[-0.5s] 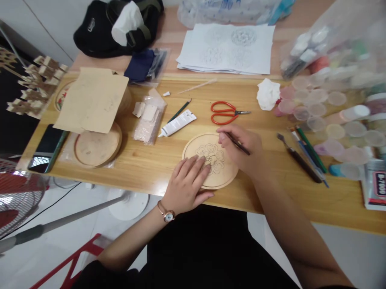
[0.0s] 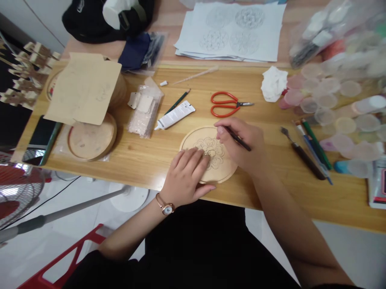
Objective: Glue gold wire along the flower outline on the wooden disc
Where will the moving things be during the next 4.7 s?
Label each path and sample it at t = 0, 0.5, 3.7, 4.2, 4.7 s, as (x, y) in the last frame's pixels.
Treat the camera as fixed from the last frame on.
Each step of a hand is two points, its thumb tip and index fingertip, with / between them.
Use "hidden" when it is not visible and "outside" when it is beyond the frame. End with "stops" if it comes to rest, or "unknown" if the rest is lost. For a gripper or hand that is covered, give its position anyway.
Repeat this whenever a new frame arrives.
left hand: (218, 189)/(209, 158) (217, 176)/(210, 151) unknown

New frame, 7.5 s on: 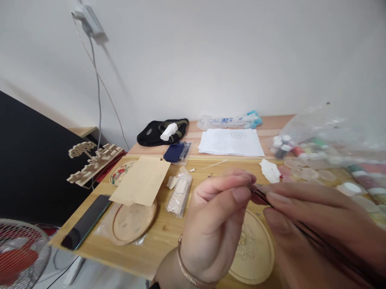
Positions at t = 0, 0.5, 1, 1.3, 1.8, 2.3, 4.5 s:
black tweezers: hidden hidden hidden (321, 237) (322, 235) hidden (330, 233)
small piece of gold wire: (252, 189) (258, 188) (264, 189) (262, 189) (263, 189) (267, 189) (269, 185)
left hand: (258, 191)/(241, 180) (261, 188)/(241, 181) (277, 191)/(255, 186) (275, 193)/(256, 187) (276, 191)/(259, 186) (277, 191)/(257, 186) (285, 192)/(265, 183)

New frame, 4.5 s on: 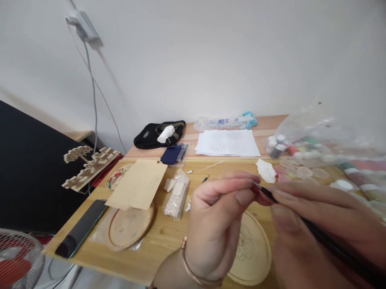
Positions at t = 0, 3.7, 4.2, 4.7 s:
small piece of gold wire: (256, 185) (251, 192) (252, 193) (255, 192)
left hand: (269, 192)/(250, 184) (247, 189)/(249, 189) (250, 190)/(249, 192) (248, 187)/(249, 193)

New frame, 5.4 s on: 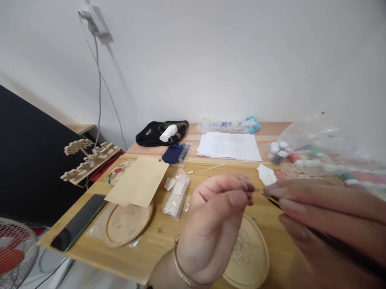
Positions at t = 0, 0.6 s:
right hand: (282, 221)/(283, 209) (279, 226)/(294, 219)

